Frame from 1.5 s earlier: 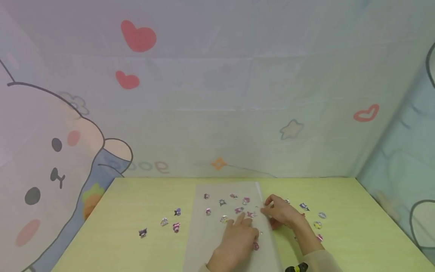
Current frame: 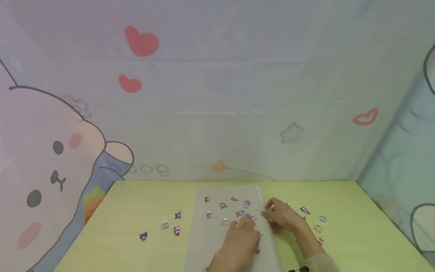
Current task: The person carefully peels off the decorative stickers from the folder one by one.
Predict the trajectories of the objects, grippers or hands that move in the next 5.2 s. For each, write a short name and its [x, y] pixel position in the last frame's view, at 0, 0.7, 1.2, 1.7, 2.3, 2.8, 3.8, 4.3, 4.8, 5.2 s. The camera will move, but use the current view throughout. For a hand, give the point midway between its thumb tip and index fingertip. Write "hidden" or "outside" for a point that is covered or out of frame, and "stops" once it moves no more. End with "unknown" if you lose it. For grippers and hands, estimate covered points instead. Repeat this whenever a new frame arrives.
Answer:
pink cartoon character sticker: [257, 252] [205, 238] [169, 243] stops
left hand: [259, 241] [210, 228] [178, 231] [176, 234] [181, 229] [210, 236] [228, 252] [226, 251] [227, 254] [228, 254]

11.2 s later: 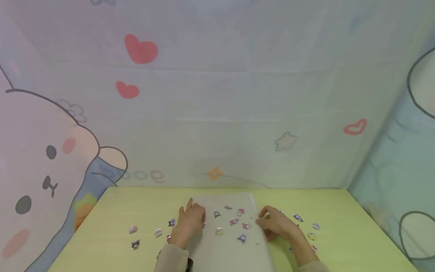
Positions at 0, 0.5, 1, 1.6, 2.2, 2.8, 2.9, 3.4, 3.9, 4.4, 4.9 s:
small pink and white sticker: [203, 225] [203, 225] [202, 223] [169, 220] [153, 223] [146, 230] stops
left hand: [210, 216] [208, 214] [207, 211] [178, 212] [163, 215] [156, 220] [156, 221] [156, 218] [181, 216] [213, 217] [240, 222]

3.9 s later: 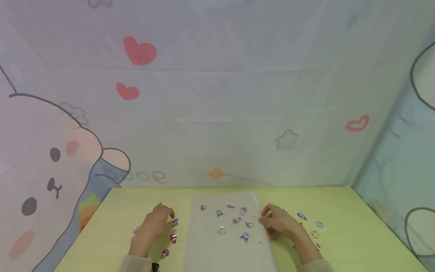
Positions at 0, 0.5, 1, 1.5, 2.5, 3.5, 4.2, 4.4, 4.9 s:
purple pointy-eared character sticker: [245, 236] [245, 236] [245, 236] [245, 236] [246, 239] [231, 234] [147, 239] [143, 245] [151, 248]
left hand: [184, 216] [216, 216] [243, 220] [249, 223] [250, 227] [234, 221] [158, 226] [155, 231] [163, 234]

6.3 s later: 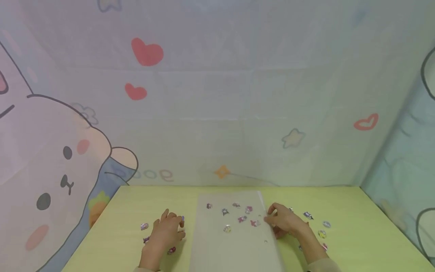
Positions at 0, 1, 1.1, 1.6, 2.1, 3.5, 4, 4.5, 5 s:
yellow and white character sticker: [228, 229] [228, 229] [228, 229] [228, 230] hidden [228, 229] [204, 228] [163, 231] [128, 241]
left hand: [193, 224] [231, 219] [232, 219] [233, 222] [235, 221] [232, 219] [211, 218] [172, 222] [140, 230]

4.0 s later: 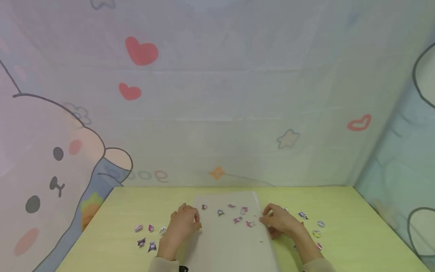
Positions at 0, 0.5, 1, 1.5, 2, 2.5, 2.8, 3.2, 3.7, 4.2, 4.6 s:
yellow and white character sticker: [200, 229] [158, 233] [122, 244] [117, 249] stops
left hand: [207, 219] [167, 223] [135, 232] [132, 237] [128, 236] [146, 225] [165, 219] [201, 214] [239, 212] [247, 212] [249, 214]

